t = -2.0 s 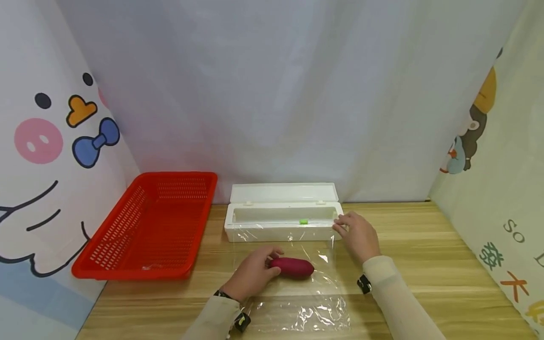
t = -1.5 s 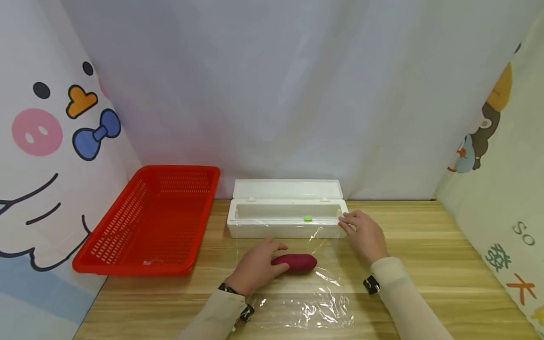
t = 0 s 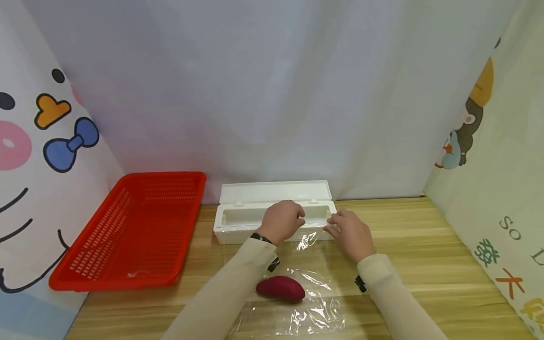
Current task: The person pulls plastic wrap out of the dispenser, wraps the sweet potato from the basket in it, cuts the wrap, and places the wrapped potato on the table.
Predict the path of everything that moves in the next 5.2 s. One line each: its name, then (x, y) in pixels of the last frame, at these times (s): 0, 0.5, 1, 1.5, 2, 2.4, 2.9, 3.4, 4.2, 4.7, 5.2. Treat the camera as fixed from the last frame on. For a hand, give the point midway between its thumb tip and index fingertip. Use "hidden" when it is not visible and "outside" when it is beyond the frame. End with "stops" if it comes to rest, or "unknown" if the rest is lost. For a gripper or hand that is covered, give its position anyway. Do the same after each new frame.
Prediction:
left hand: (298, 216) (297, 219) (292, 221) (284, 221) (280, 222) (279, 222) (272, 222) (259, 223) stops

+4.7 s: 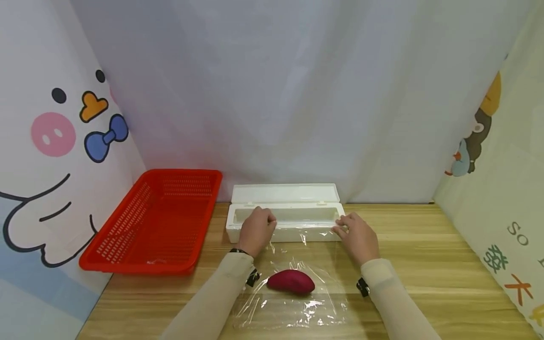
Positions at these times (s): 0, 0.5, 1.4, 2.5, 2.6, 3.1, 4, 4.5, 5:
left hand: (271, 219) (271, 218) (264, 218) (250, 218) (250, 218) (246, 219) (240, 217) (239, 216) (236, 215)

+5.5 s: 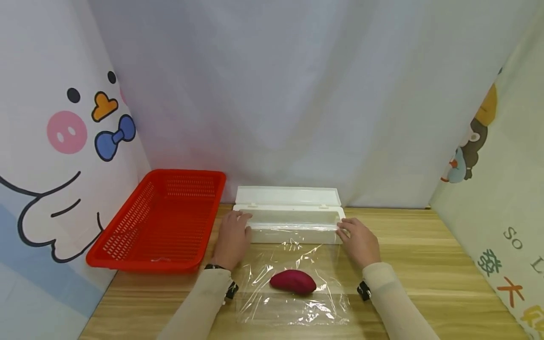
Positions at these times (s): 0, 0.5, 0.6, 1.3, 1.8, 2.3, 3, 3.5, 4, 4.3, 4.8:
purple sweet potato: (293, 281) (293, 281) (293, 281) (293, 281) (293, 281) (293, 281) (296, 281) (297, 271) (298, 278) (295, 282) (281, 278)
clear plastic wrap sheet: (293, 278) (294, 277) (294, 277) (291, 294) (290, 300) (293, 302) (287, 297) (289, 287) (298, 288) (296, 287) (284, 280)
left hand: (248, 218) (252, 228) (250, 230) (242, 277) (247, 292) (274, 273) (272, 274) (285, 265) (285, 273) (285, 268) (276, 275)
right hand: (329, 224) (331, 227) (332, 231) (332, 282) (332, 297) (331, 293) (309, 280) (306, 272) (300, 268) (294, 284) (286, 279)

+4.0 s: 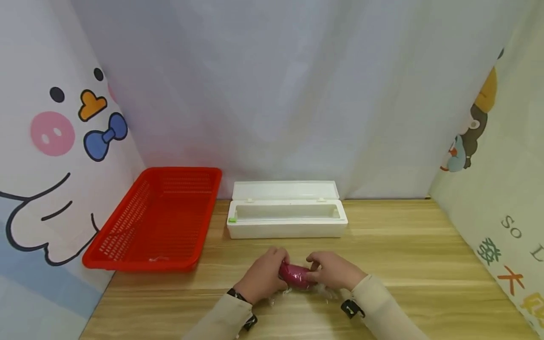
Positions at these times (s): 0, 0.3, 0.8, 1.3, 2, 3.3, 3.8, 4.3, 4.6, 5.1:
purple sweet potato: (295, 276) (292, 279) (279, 276) (285, 274) (287, 275) (293, 277) (293, 278) (300, 277) stops
clear plastic wrap sheet: (297, 282) (294, 282) (283, 275) (288, 273) (288, 277) (295, 278) (295, 278) stops
left hand: (283, 268) (284, 264) (275, 270) (277, 264) (278, 271) (282, 267) (284, 274) (291, 270) (283, 271) (291, 277)
right hand: (299, 263) (293, 279) (285, 274) (290, 272) (288, 267) (291, 276) (291, 273) (300, 273) (296, 265) (297, 275)

